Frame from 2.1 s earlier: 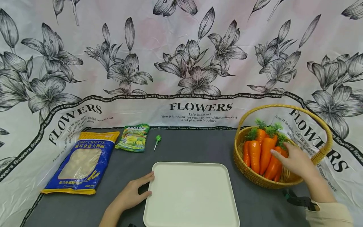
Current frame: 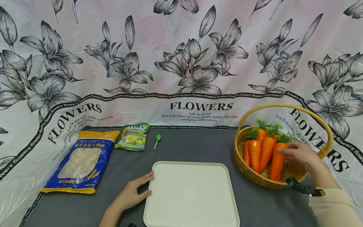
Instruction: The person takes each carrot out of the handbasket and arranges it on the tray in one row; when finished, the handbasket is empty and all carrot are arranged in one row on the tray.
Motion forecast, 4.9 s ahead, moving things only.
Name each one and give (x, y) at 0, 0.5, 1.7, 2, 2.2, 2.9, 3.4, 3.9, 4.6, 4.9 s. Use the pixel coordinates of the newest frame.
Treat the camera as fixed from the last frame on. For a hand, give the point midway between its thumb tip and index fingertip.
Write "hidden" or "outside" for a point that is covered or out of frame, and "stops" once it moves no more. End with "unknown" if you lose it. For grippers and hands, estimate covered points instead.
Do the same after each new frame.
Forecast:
orange carrot with green top: (278, 161) hidden (213, 178) (191, 186) (181, 190) (156, 194) (155, 194) (156, 195) stops

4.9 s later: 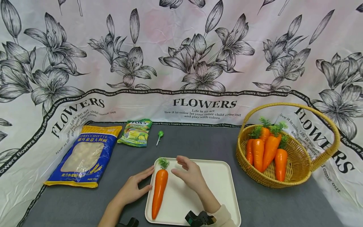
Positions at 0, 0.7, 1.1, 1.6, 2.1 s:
right hand: (177, 162) (205, 150) (231, 144) (271, 138) (286, 138)

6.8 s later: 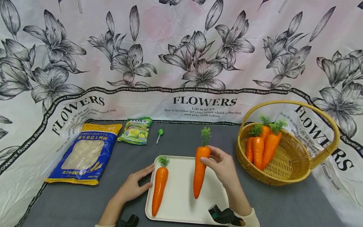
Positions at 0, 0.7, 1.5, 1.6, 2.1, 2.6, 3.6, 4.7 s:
orange carrot with green top: (200, 170) (172, 189) (170, 192) stops
right hand: (205, 152) (177, 169) (176, 174) (176, 174) (177, 175) (186, 166) (223, 148) (279, 135)

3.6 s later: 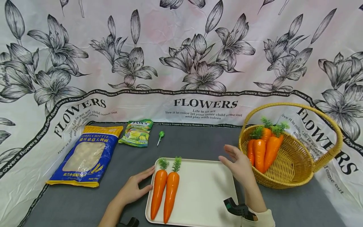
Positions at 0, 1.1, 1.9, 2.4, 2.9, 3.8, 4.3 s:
orange carrot with green top: (272, 151) (272, 151) (270, 154) (270, 154) (271, 153) (273, 149) (255, 157)
right hand: (224, 151) (281, 138) (278, 141) (277, 142) unknown

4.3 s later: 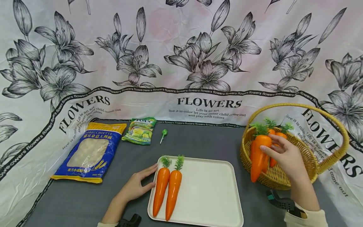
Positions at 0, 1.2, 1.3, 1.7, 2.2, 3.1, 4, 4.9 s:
orange carrot with green top: (259, 157) (207, 177) (202, 179) (191, 185) (186, 191) (187, 194) stops
right hand: (267, 140) (211, 160) (207, 162) (195, 167) (191, 173) (191, 177) (211, 161) (252, 148)

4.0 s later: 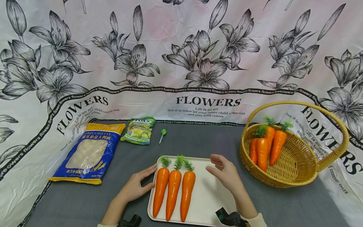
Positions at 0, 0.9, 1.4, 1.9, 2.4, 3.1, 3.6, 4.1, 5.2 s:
orange carrot with green top: (278, 146) (278, 146) (278, 146) (278, 146) (277, 146) (279, 147) (282, 143) (283, 143) (236, 166)
right hand: (210, 160) (252, 147) (281, 136) (289, 135) (286, 136) (285, 135) (290, 130) (292, 130) (243, 152)

